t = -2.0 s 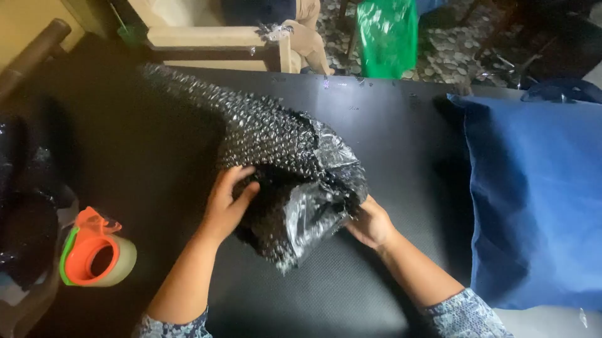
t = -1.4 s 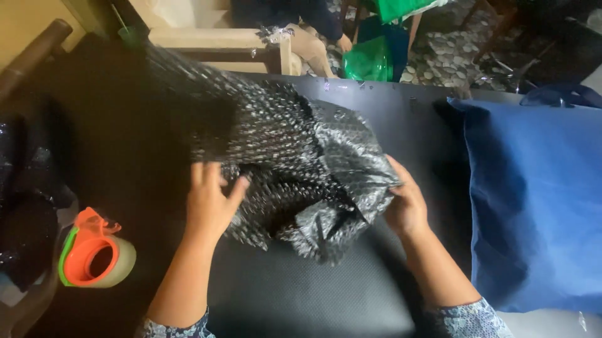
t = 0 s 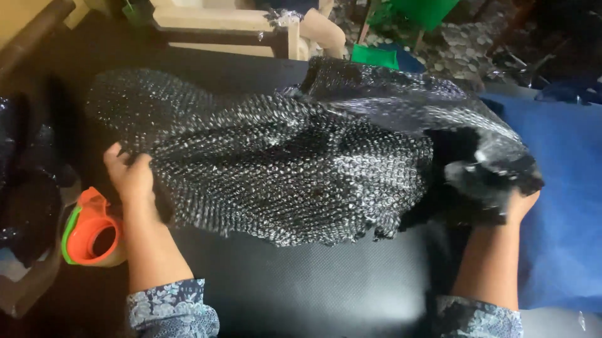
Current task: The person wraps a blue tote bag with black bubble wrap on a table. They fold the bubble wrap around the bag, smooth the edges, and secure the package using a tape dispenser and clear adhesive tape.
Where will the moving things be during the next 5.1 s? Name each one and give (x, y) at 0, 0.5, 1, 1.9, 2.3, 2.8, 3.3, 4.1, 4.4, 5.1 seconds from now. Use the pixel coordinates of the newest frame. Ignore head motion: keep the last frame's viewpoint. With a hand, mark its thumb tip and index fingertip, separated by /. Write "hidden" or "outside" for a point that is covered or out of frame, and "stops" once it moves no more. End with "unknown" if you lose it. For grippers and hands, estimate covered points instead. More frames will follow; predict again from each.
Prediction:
black bubble wrap sheet: (310, 160) (293, 157) (300, 153) (293, 177) (302, 177) (298, 161) (299, 165) (203, 157) (204, 182) (232, 195)
left hand: (144, 159)/(119, 143) (151, 142)/(147, 143) (177, 144)/(172, 137) (236, 175)/(209, 133) (215, 196)/(215, 148) (101, 147)/(80, 118) (143, 156)/(152, 128) outside outside (127, 269)/(167, 258)
right hand: (493, 154)/(501, 159) (450, 182)/(437, 173) (329, 242)/(327, 188) (334, 223)/(310, 206) (384, 176)/(390, 144) (430, 169)/(470, 144) (359, 215)/(361, 176) (379, 191)/(380, 180) (370, 210)/(380, 168) (400, 323)/(404, 317)

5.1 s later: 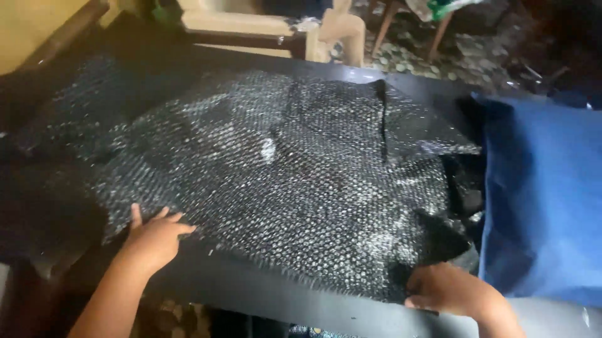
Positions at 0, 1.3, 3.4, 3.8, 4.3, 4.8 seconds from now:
black bubble wrap sheet: (259, 174) (322, 180) (266, 283) (266, 283) (266, 283) (302, 271)
blue tote bag: (546, 202) (546, 202) outside (310, 145) (279, 174) (269, 161)
left hand: (162, 234)/(195, 230) (362, 257)/(371, 217) (431, 193)/(414, 169) (153, 157)/(139, 137) (264, 221)/(239, 174) (358, 184)/(360, 184)
right hand: (410, 304)/(414, 300) (502, 299)/(510, 236) outside (486, 249)/(505, 238) (470, 246)/(426, 228) (400, 223)/(399, 208)

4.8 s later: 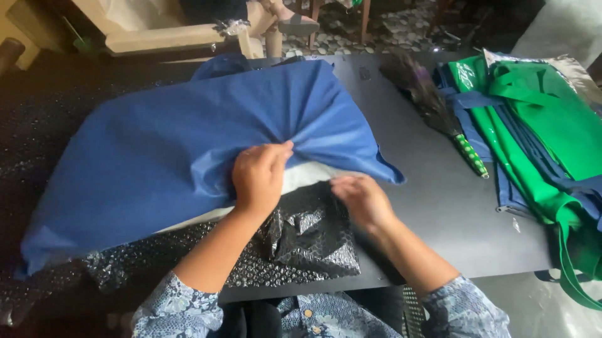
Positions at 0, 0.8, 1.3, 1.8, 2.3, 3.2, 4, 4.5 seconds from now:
black bubble wrap sheet: (259, 244) (290, 163) (376, 176) (387, 179) (380, 171) (386, 178) (356, 232) (302, 213)
blue tote bag: (202, 150) (178, 112) (225, 161) (236, 156) (235, 162) (234, 171) (280, 156) (417, 144)
left hand: (290, 153)/(291, 152) (159, 107)/(156, 105) (295, 199)/(301, 196) (245, 195)/(235, 171) (288, 202)/(300, 201) (138, 189)/(84, 174) (154, 168)/(147, 154) (310, 150)/(297, 134)
right hand: (343, 183)/(341, 171) (443, 168)/(440, 165) (500, 236)/(500, 230) (404, 148)/(401, 124) (348, 103)/(345, 78) (458, 196)/(495, 192) (553, 99)/(540, 98) unknown

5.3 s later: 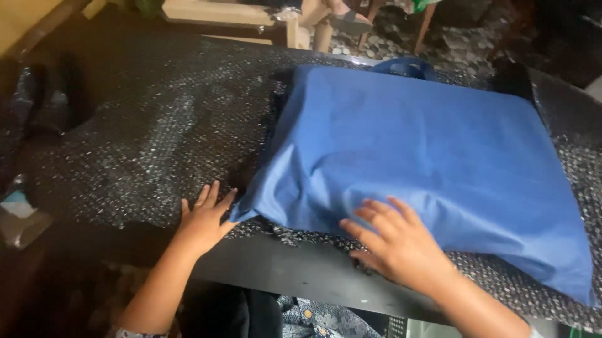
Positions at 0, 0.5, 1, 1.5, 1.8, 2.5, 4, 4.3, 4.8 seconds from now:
black bubble wrap sheet: (216, 150) (210, 155) (289, 215) (289, 215) (289, 215) (289, 215) (309, 222) (310, 219) (305, 224)
blue tote bag: (419, 164) (388, 144) (404, 157) (403, 138) (308, 94) (267, 125) (290, 141) stops
left hand: (239, 218)/(234, 191) (219, 236)/(222, 206) (262, 170)/(270, 167) (265, 121)/(265, 140) (133, 99)/(153, 90) (130, 148)/(142, 152) (164, 233)/(165, 231) (156, 227)/(158, 225) (275, 252)/(270, 239)
right hand: (355, 251)/(348, 220) (340, 193)/(334, 193) (564, 194)/(563, 199) (579, 182)/(565, 180) unknown

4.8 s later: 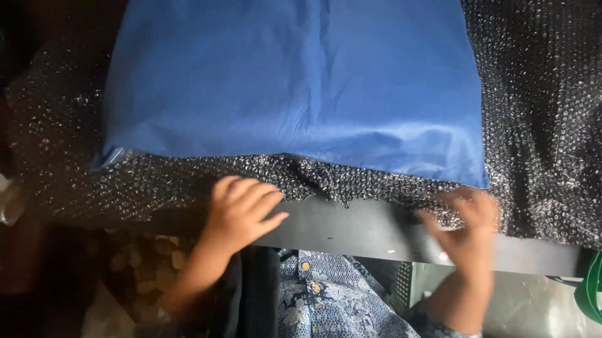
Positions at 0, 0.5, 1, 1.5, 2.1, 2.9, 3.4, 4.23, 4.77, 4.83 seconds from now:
left hand: (285, 208)/(278, 195) (308, 188)/(311, 191) (298, 194)/(304, 198) (295, 212)/(295, 208) (292, 211)/(296, 211) (301, 208)/(303, 207) (302, 207)/(301, 209) (186, 168)/(108, 124) (182, 182)/(147, 159) (157, 167)/(132, 143)
right hand: (423, 209)/(437, 199) (352, 188)/(357, 188) (358, 181)/(359, 182) (349, 208)/(344, 206) (308, 219)/(306, 220) (321, 230)/(321, 231) (313, 227)/(317, 236) (500, 174)/(526, 160) (513, 186)/(537, 170) (526, 172)/(535, 165)

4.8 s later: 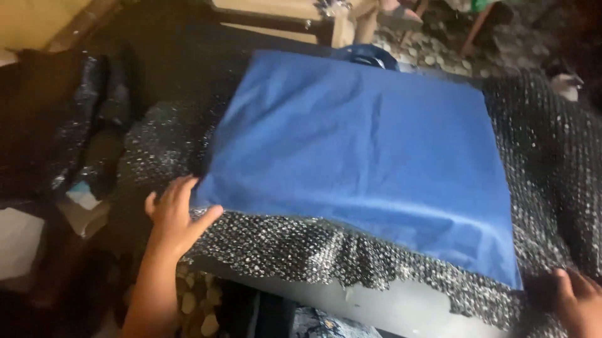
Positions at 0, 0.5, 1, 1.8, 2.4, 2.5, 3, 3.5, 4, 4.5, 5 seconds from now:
black bubble wrap sheet: (353, 249) (328, 244) (324, 238) (343, 252) (340, 256) (336, 249) (343, 249) (299, 196) (315, 159) (303, 166) (305, 155)
blue tote bag: (367, 155) (363, 150) (390, 151) (413, 163) stops
left hand: (220, 208)/(201, 182) (155, 156)/(131, 144) (147, 152)/(133, 146) (290, 186)/(310, 166) (247, 299)/(276, 274) (221, 245)/(238, 232) (225, 140)/(241, 137) (251, 21)/(262, 39) (375, 27)/(358, 39) (336, 80)/(330, 69) (338, 97)/(340, 78)
right hand: (558, 269)/(567, 262) (521, 202)/(518, 214) (564, 222)/(550, 242) (492, 174)/(502, 157) (301, 185)/(300, 169) (308, 196)/(305, 168) (306, 220)/(309, 169) (309, 214)/(310, 165) (315, 205)/(316, 167) (319, 201)/(318, 169) (320, 202)/(319, 170)

